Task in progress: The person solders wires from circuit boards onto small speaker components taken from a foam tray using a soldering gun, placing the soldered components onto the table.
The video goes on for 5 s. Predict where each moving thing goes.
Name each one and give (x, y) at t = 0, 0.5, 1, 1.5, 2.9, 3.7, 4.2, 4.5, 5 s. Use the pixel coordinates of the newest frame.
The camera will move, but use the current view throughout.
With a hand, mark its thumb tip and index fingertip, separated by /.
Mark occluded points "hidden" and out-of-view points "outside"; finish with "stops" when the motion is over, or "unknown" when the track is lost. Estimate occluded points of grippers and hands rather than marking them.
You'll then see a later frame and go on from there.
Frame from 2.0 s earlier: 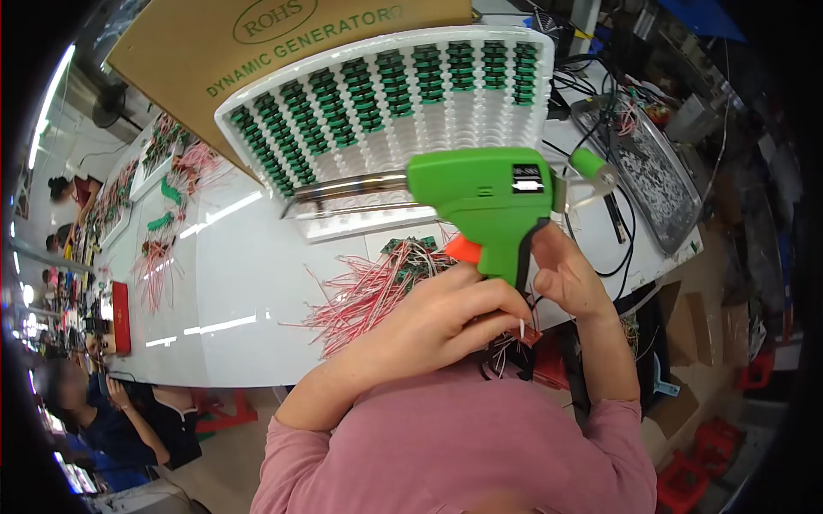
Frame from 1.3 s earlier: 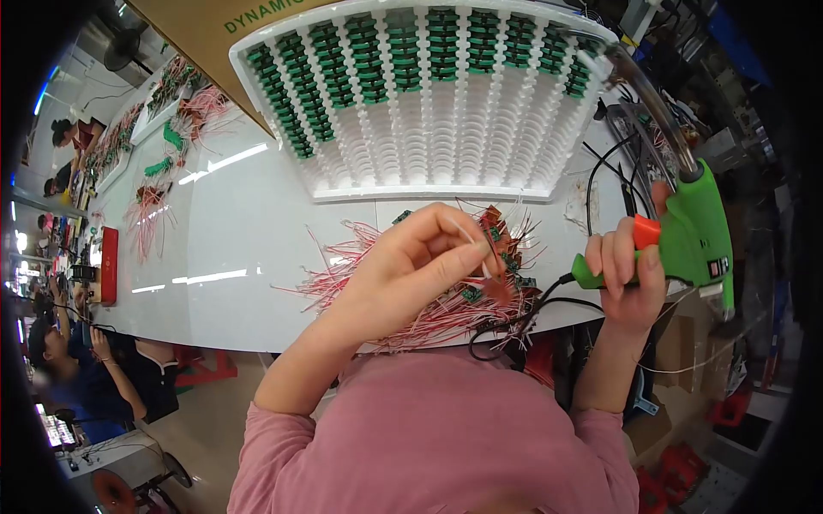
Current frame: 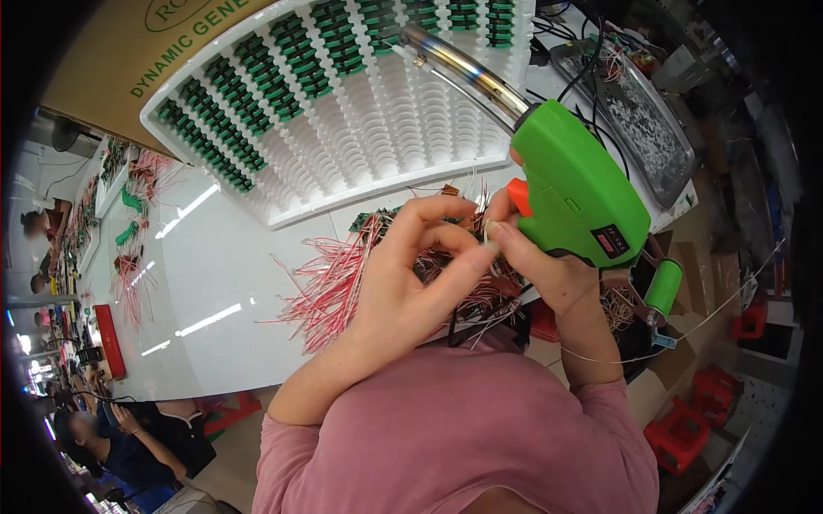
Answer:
green soldering gun: (575, 180) (582, 178) (602, 180) (677, 192) (614, 139) (621, 154) (612, 133) (609, 133) (598, 123)
brown circuit board with red and white wires: (489, 263) (497, 276) (494, 323) (408, 274) hidden (380, 90) (398, 116) (411, 109) (411, 111)
left hand: (482, 252)/(472, 231) (484, 244)/(485, 241) (490, 250)/(499, 241) (387, 266)/(391, 260) (393, 99)/(396, 84) (367, 99)/(369, 80) (391, 61)/(404, 69) (385, 54)/(403, 66) (381, 55)/(402, 63)
right hand: (495, 234)/(500, 162) (503, 235)/(510, 156) (512, 231)/(526, 150) (626, 220)/(611, 138) (574, 170)/(549, 133) (556, 178)/(550, 147) (557, 168)/(543, 129) (551, 170)/(535, 132) (551, 157)/(533, 130)

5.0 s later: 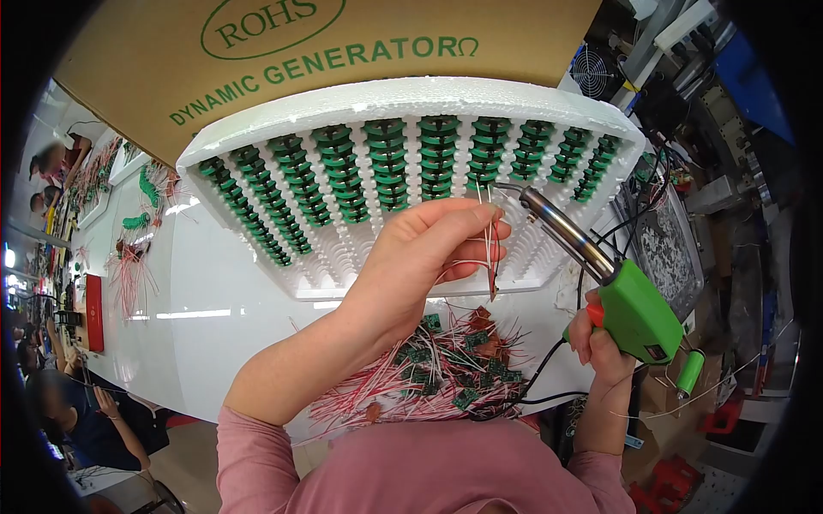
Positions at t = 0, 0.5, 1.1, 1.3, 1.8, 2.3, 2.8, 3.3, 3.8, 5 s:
green soldering gun: (638, 312) (635, 309) (634, 309) (633, 310) (631, 314) (632, 306) (633, 306) (638, 311) (639, 315) (655, 333)
brown circuit board with red and white wires: (492, 284) (489, 285) (487, 286) (487, 286) (486, 287) (485, 287) (485, 289) (484, 288) (486, 290) (522, 274)
right hand: (588, 336)/(580, 295) (590, 325)/(581, 287) (585, 328)/(579, 288) (581, 324)/(577, 284) (570, 324)/(570, 305) (582, 327)/(575, 287) (586, 329)/(576, 286) (589, 333)/(583, 291) (591, 335)/(585, 293) (612, 346)/(600, 298)

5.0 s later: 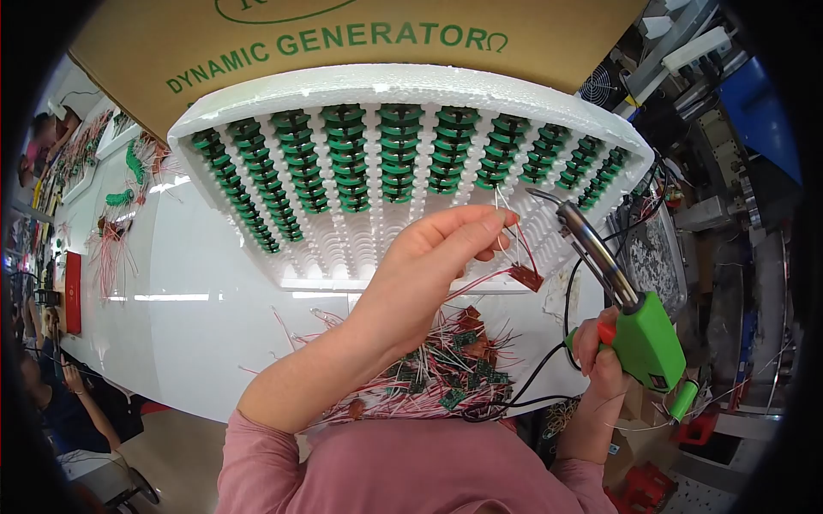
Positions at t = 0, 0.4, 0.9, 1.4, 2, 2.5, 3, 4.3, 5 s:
green soldering gun: (648, 342) (642, 326) (642, 318) (640, 318) (641, 319) (640, 317) (640, 317) (644, 319) (650, 322)
left hand: (497, 223)/(510, 222) (486, 213)/(504, 218) stops
right hand: (606, 353)/(595, 305) (594, 317)/(592, 299) (574, 323)/(592, 287) (581, 323)/(591, 287) (581, 314)/(590, 300) (580, 309)/(591, 295) (580, 309)/(591, 291) (582, 314)/(590, 301) (590, 317)/(595, 292)

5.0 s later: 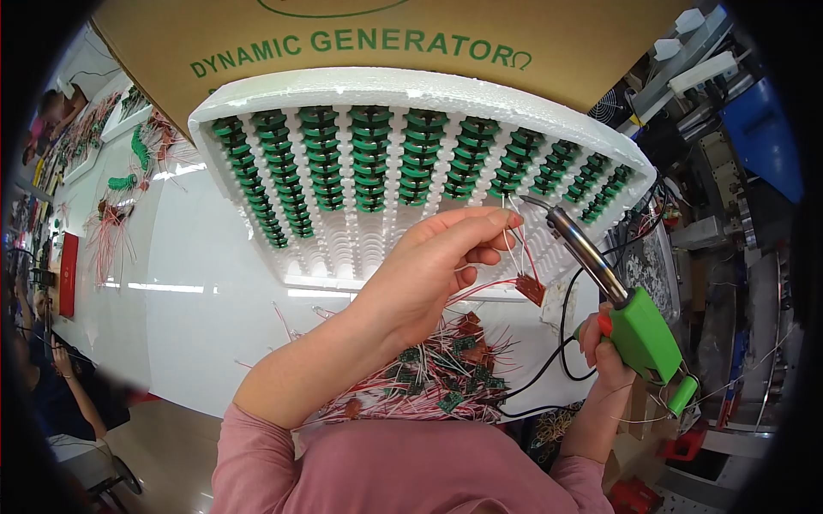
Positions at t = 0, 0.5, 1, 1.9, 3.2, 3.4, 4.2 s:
green soldering gun: (646, 334) (655, 342) (654, 353) (653, 358) (668, 398) (659, 411) (641, 432)
brown circuit board with red and white wires: (530, 289) (526, 285) (535, 282) (511, 308) (166, 324) stops
small round green speaker: (500, 194) (506, 195) (512, 205) (502, 208) (157, 275) stops
left hand: (501, 216)/(514, 225) (509, 219)/(514, 222) (531, 219)/(521, 215) (523, 245)/(522, 242) (160, 294)/(149, 289) (315, 338)/(311, 317) (477, 405)/(484, 399)
right hand: (588, 327)/(593, 304) (633, 354)/(624, 316) (630, 362)/(628, 322) (635, 365)/(629, 331) (653, 407)/(654, 367) (640, 420)/(641, 381) (575, 430)/(609, 384)

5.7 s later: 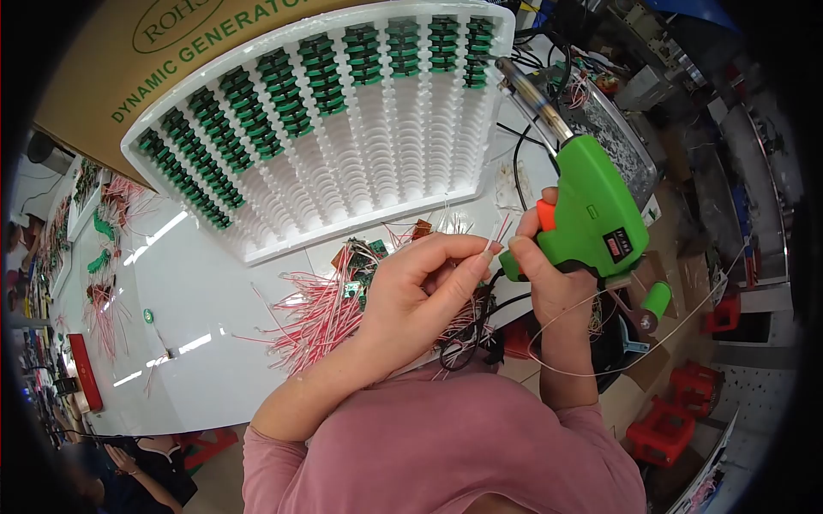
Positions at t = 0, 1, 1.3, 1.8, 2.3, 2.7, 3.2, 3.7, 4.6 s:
green soldering gun: (595, 206) (595, 207) (609, 210) (617, 196) (581, 198) (575, 189) (581, 197) (579, 195) (573, 191)
brown circuit board with red and white wires: (473, 276) (490, 275) (483, 246) (352, 192) (351, 171) (334, 209) (329, 199) (315, 192) (327, 160)
left hand: (479, 266)/(486, 253) (490, 265)/(497, 261) (469, 243)/(477, 240) (324, 158)/(338, 158) (324, 140)/(340, 147) (343, 151)/(355, 162) (340, 161)/(347, 178) (323, 152)/(332, 169) (315, 125)/(336, 134)
right hand: (508, 249)/(533, 194) (515, 252)/(533, 202) (537, 249)/(550, 204) (579, 232)/(552, 182) (513, 222)/(514, 183) (518, 223)/(507, 175) (510, 228)/(514, 194) (504, 223)/(510, 200) (505, 213)/(507, 190)

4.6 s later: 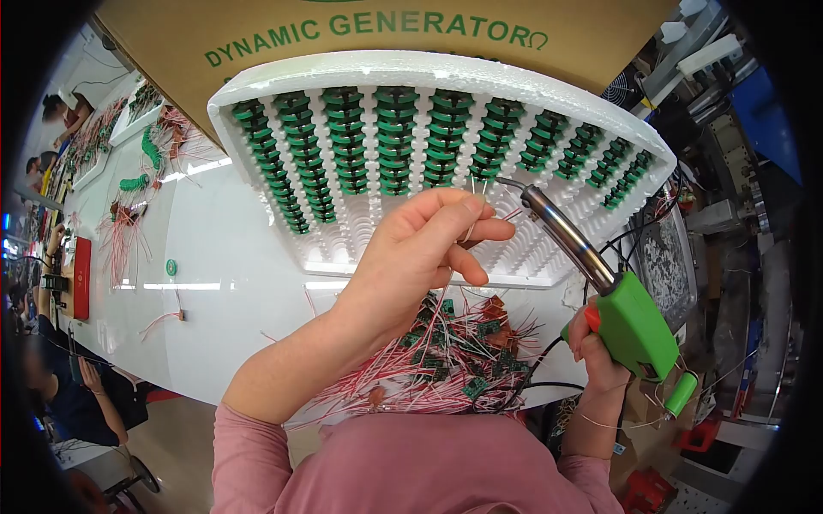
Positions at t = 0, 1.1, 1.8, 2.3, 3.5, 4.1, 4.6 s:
right hand: (573, 321)/(583, 299) (571, 315)/(579, 293) (568, 321)/(575, 298) (569, 321)/(575, 303) (571, 315)/(577, 296) (569, 318)/(574, 300) (573, 320)/(574, 315)

